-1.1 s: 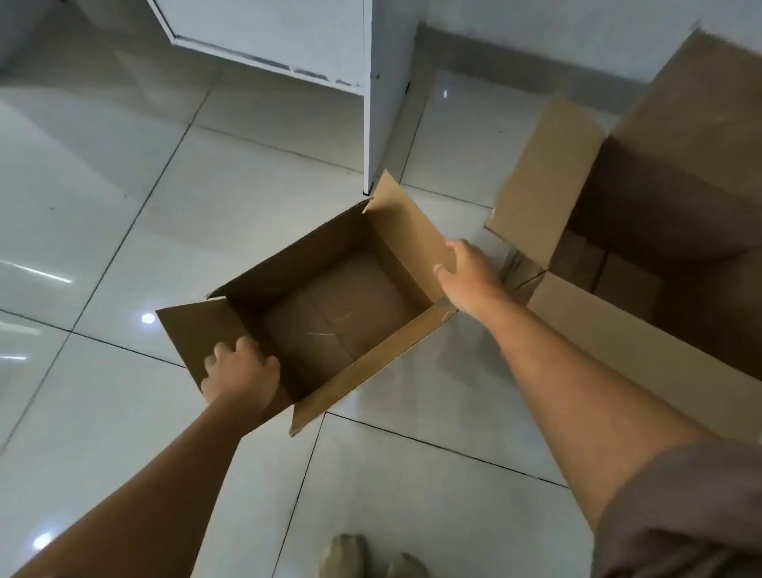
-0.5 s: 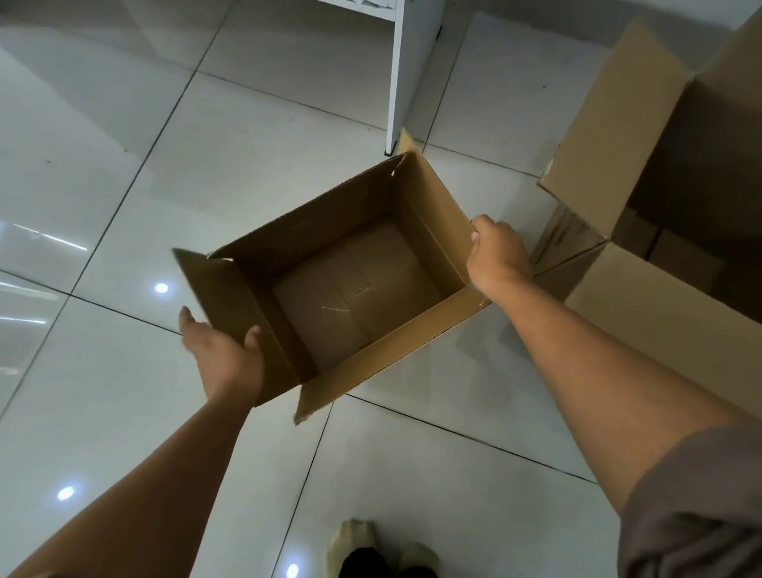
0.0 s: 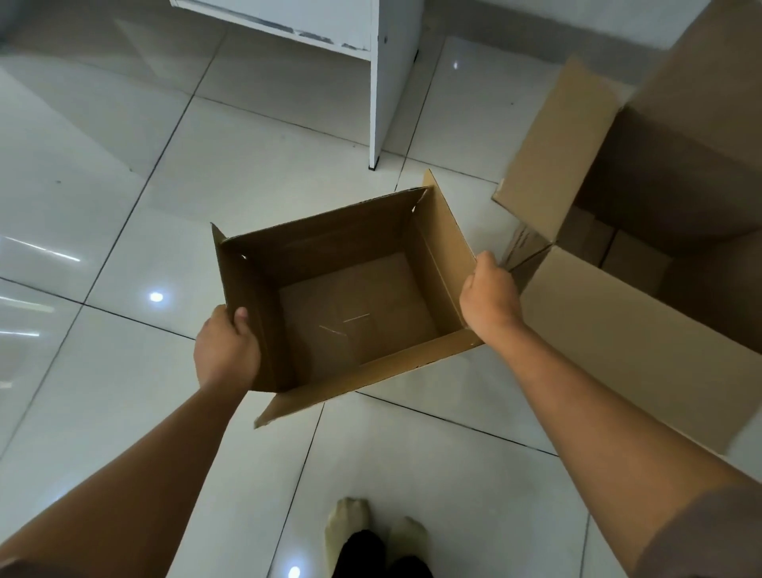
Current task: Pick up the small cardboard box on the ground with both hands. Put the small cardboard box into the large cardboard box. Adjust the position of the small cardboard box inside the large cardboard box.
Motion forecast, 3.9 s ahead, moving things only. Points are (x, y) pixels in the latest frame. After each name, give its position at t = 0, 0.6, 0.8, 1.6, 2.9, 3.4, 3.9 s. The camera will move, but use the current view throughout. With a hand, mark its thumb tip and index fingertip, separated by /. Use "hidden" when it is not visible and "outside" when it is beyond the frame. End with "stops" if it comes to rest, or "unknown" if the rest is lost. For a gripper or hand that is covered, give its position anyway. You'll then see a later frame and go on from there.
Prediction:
small open cardboard box: (349, 298) (368, 174) (427, 125) (731, 196) (600, 244) (528, 34) (528, 34)
large open cardboard box: (661, 238) (661, 238) (661, 238) (661, 238) (661, 238) (593, 200) (576, 137)
left hand: (233, 306)/(232, 319) outside/(51, 42) outside outside (626, 241)/(610, 207) (614, 226)/(586, 199) (552, 169)/(524, 143)
right hand: (479, 271)/(479, 263) outside outside outside outside outside (737, 225)/outside

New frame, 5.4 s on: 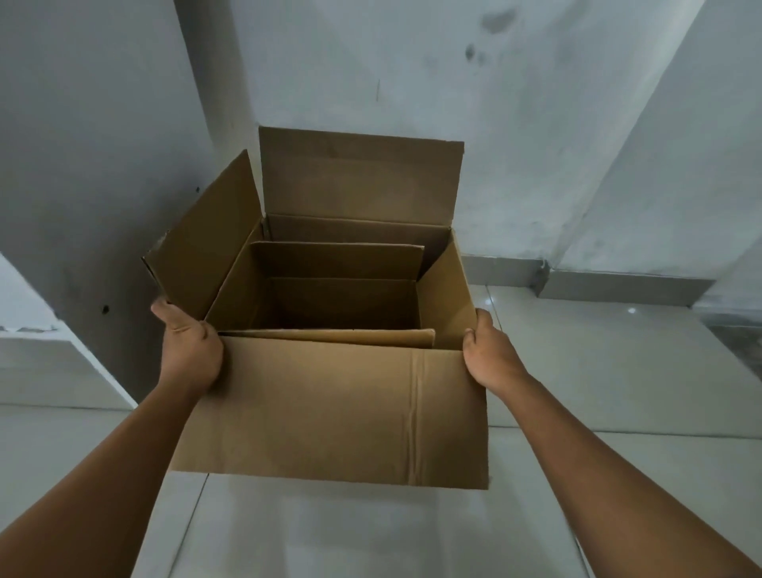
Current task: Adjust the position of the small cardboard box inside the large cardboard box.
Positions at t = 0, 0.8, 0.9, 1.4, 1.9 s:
large open cardboard box: (343, 298) (306, 206) (297, 203) (277, 203) (270, 204)
left hand: (207, 323)/(151, 294) (227, 279)/(155, 257) (240, 277)/(187, 245) (234, 271)/(222, 281) (236, 274)/(226, 278)
right hand: (465, 326)/(467, 311) (424, 279)/(429, 266) (413, 277)/(420, 264) (396, 266)/(403, 258) (393, 263)/(405, 250)

